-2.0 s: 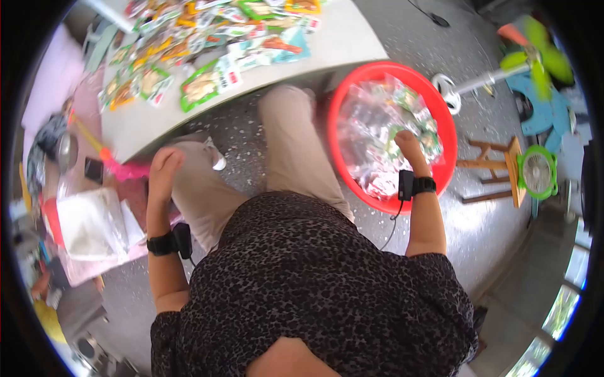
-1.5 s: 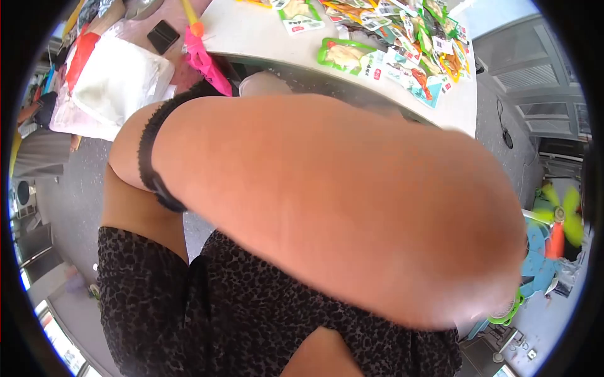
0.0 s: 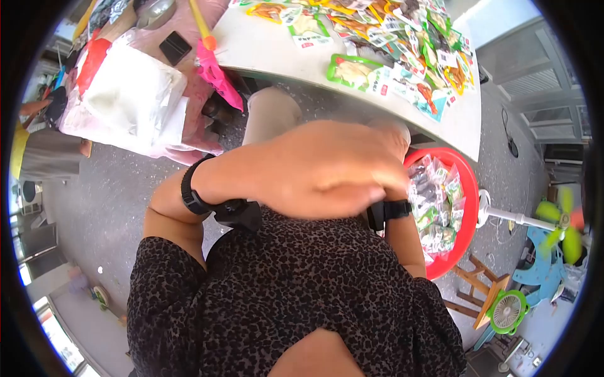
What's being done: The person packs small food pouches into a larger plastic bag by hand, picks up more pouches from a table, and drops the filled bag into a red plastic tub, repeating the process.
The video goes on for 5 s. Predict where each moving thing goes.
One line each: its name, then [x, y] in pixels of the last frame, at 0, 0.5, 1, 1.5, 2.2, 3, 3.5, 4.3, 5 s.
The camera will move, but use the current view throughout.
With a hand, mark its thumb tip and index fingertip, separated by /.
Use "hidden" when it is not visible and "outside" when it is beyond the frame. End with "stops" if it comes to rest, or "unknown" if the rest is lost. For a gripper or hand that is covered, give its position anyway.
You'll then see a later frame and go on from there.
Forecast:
clear zip bag: hidden [135, 98] [139, 95] [259, 92] [279, 124] [276, 124] [287, 119] [294, 133] [306, 132]
left hand: [375, 193]/[395, 191] [147, 77]/[139, 73] [133, 100]/[133, 102] [267, 131]/[272, 128] [290, 157]/[288, 146] [302, 134]/[304, 137] [302, 134]/[305, 129] [259, 128]/[255, 128] [315, 120]/[316, 124]
right hand: [379, 138]/[380, 133] [381, 140]/[381, 134] [383, 140]/[383, 135] [350, 115]/[340, 114] [307, 137]/[306, 137] [310, 135]/[308, 131] [317, 135]/[317, 127] [326, 138]/[323, 132] [321, 131]/[320, 123]

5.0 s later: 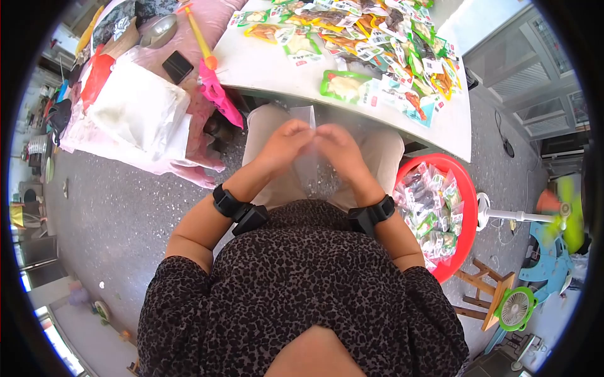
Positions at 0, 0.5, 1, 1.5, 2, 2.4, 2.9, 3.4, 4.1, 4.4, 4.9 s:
clear zip bag: [302, 141] [309, 142] [308, 129] [293, 111] [279, 69] [255, 65] [250, 65] [254, 66] [266, 66] stops
green and white food pouch: [299, 46] [299, 46] [299, 46] [299, 46] [299, 46] [299, 46] [294, 46] [320, 78] [325, 80] [323, 78] [331, 73]
left hand: [310, 131]/[311, 134] [315, 135]/[315, 138] [313, 130]/[311, 128] [274, 111]/[278, 98] [276, 71]/[275, 66] [279, 71]/[279, 66] [281, 71]/[279, 67] [283, 66]/[282, 61] [297, 77]/[297, 74] [296, 75]/[295, 71] [305, 70]/[301, 69]
right hand: [316, 141]/[315, 133] [320, 141]/[317, 136] [313, 130]/[314, 127] [313, 110]/[314, 109] [306, 69]/[310, 62] [316, 54]/[326, 48] [304, 52]/[314, 45] [319, 90]/[320, 87] [346, 76]/[357, 73] [335, 72]/[339, 72] [348, 77]/[348, 78]

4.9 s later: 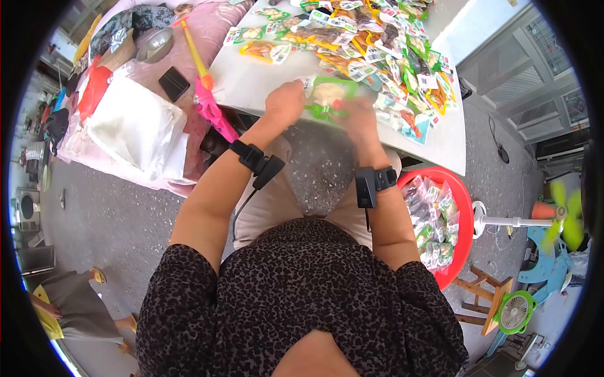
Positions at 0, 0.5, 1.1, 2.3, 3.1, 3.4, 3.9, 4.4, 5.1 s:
clear zip bag: [264, 85] [271, 83] [270, 88] [268, 89] [272, 91] [274, 91] [273, 92] [273, 91] [281, 93]
green and white food pouch: [327, 96] [279, 79] [275, 82] [274, 84] [276, 87] [276, 88] [276, 88] [274, 87] [275, 83]
green and white food pouch: [346, 110] [346, 110] [346, 110] [346, 110] [343, 111] [333, 113] [342, 117] [332, 115] [280, 95]
left hand: [301, 91]/[297, 91] [297, 89]/[293, 89] [296, 101]/[295, 97] [296, 114]/[294, 112] [293, 104]/[292, 104] [301, 108]/[299, 107] [302, 107]/[300, 106] [307, 106]/[304, 104] [310, 105]/[307, 103]
right hand: [344, 99]/[344, 100] [298, 93]/[296, 91] [456, 347]/outside [448, 346]/[442, 367] [361, 116]/[370, 106] [364, 115]/[376, 108] [362, 118]/[363, 112] [347, 111]/[347, 105] [309, 98]/[309, 100]

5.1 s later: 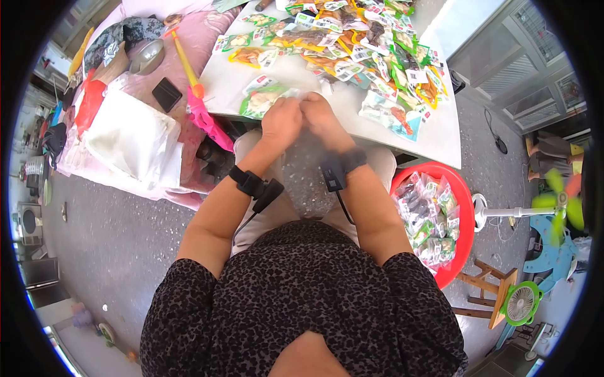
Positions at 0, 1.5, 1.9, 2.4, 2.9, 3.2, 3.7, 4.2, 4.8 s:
green and white food pouch: [267, 100] [260, 97] [260, 96] [260, 98] [258, 100] [258, 100] [254, 101] [257, 101] hidden
green and white food pouch: hidden [398, 72] [394, 68] [385, 76] [336, 145] [335, 124] [349, 122] [326, 113] [289, 102]
left hand: [297, 108]/[294, 106] [295, 111]/[292, 111] [294, 110]/[291, 111] [296, 111]/[292, 110] [337, 125]/[342, 121] [321, 105]/[328, 99] [297, 110]/[285, 93] [294, 109]/[290, 108] [301, 127]/[297, 126]
right hand: [297, 102]/[296, 103] [400, 87]/[406, 84] [401, 81]/[403, 84] [421, 82]/[417, 81] [356, 115]/[353, 119] [368, 141]/[356, 126] [363, 128]/[364, 115] [342, 117]/[338, 106] [308, 120]/[303, 115]

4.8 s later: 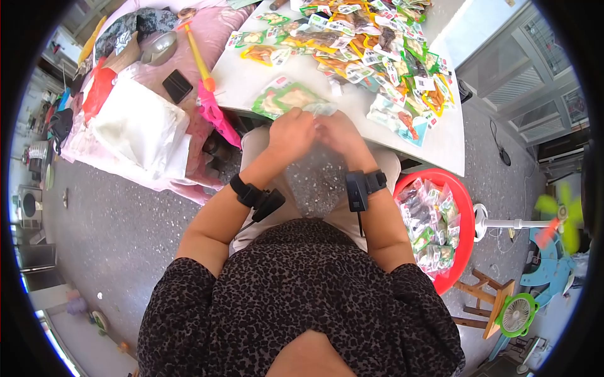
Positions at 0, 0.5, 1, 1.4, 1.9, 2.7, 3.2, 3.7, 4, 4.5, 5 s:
clear zip bag: [288, 100] [285, 101] [297, 101] [314, 143] [355, 177] [448, 213] [443, 263] [432, 286] [422, 281] hidden hidden
green and white food pouch: [300, 100] [288, 98] [299, 98] [311, 154] [348, 181] [433, 213] [439, 263] [428, 285] [422, 281] hidden hidden
left hand: [310, 125]/[306, 123] [311, 134]/[310, 122] [292, 113]/[295, 106] [298, 107]/[302, 108] [317, 156]/[318, 160] [305, 155]/[309, 156] [291, 152]/[293, 152] [289, 148]/[291, 148] [288, 147]/[290, 146] [286, 149]/[288, 149] [219, 123]/[221, 121]
right hand: [318, 119]/[312, 114] [316, 128]/[314, 119] [364, 118]/[363, 114] [363, 121]/[366, 96] [372, 172]/[369, 164] [462, 223]/[461, 223] [450, 268]/[449, 270] [441, 294]/[439, 295] [414, 285]/[414, 286] [414, 220]/[413, 220] [366, 164]/[366, 160]

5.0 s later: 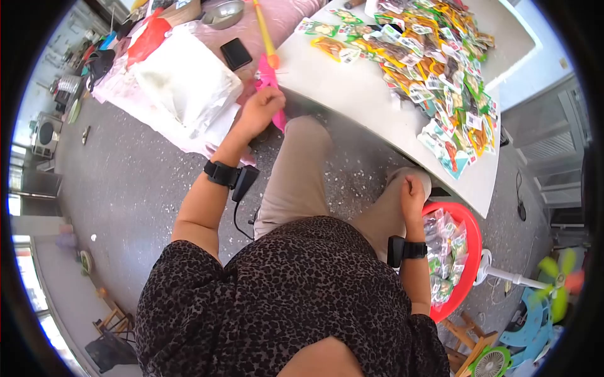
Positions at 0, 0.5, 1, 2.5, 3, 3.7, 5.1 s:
clear zip bag: hidden [193, 85] [192, 87] [202, 92] [202, 91] [201, 70] [347, 159]
left hand: [281, 101]/[283, 100] [204, 96]/[201, 98] [204, 98]/[202, 99] [203, 100]/[201, 102] [191, 92]/[190, 94] [198, 55]/[205, 57] [339, 138]/[339, 148]

